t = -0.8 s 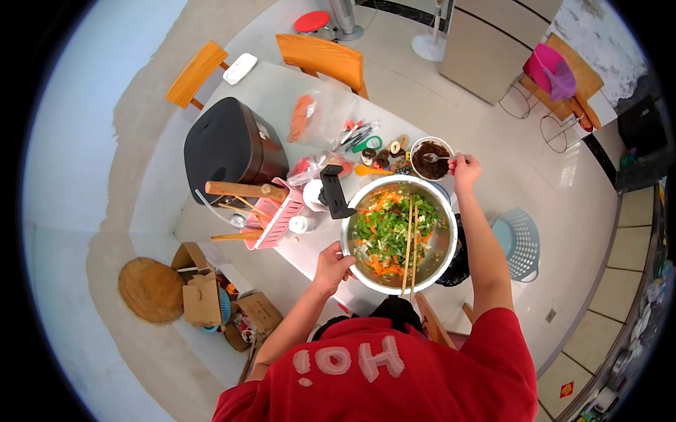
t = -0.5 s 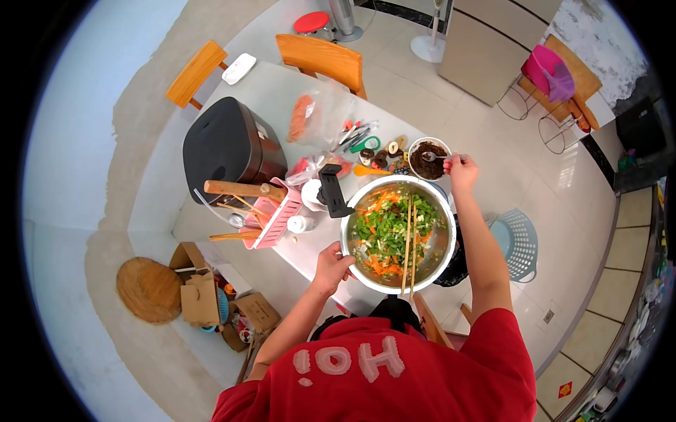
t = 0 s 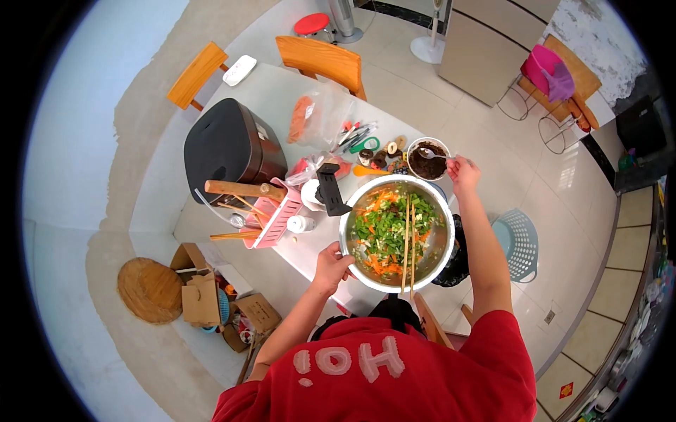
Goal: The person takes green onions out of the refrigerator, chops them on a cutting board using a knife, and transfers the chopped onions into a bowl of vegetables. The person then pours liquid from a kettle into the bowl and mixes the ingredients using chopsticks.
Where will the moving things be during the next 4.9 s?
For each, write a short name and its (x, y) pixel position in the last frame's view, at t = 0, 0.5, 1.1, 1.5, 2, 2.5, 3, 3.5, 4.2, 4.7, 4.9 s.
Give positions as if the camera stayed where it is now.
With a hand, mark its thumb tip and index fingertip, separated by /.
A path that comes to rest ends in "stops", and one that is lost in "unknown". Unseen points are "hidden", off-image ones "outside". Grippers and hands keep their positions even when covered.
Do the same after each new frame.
steel mixing bowl of vegetables: (397, 233) (400, 232) (400, 236) (383, 251) (308, 310) (208, 349) (197, 353) (186, 367) outside outside outside
metal spoon: (435, 155) (444, 212) (448, 173) (442, 167) (442, 167) hidden hidden hidden hidden hidden hidden
pair of wooden chopsticks: (409, 245) (413, 244) (412, 248) (396, 263) (332, 312) (226, 341) (197, 345) (183, 352) outside outside outside
left hand: (353, 258)/(354, 250) (353, 258)/(354, 250) (354, 262)/(354, 254) (340, 279)/(341, 270) (286, 327)/(287, 319) (231, 362)/(229, 355) (219, 375)/(217, 371) (216, 387)/(214, 384) outside outside outside
right hand: (459, 155)/(456, 157) (473, 215)/(470, 213) (476, 180)/(471, 178) (461, 173)/(464, 174) (379, 284)/(376, 274) (257, 370)/(249, 369) (198, 345)/(196, 344) (182, 351)/(183, 351) outside outside outside

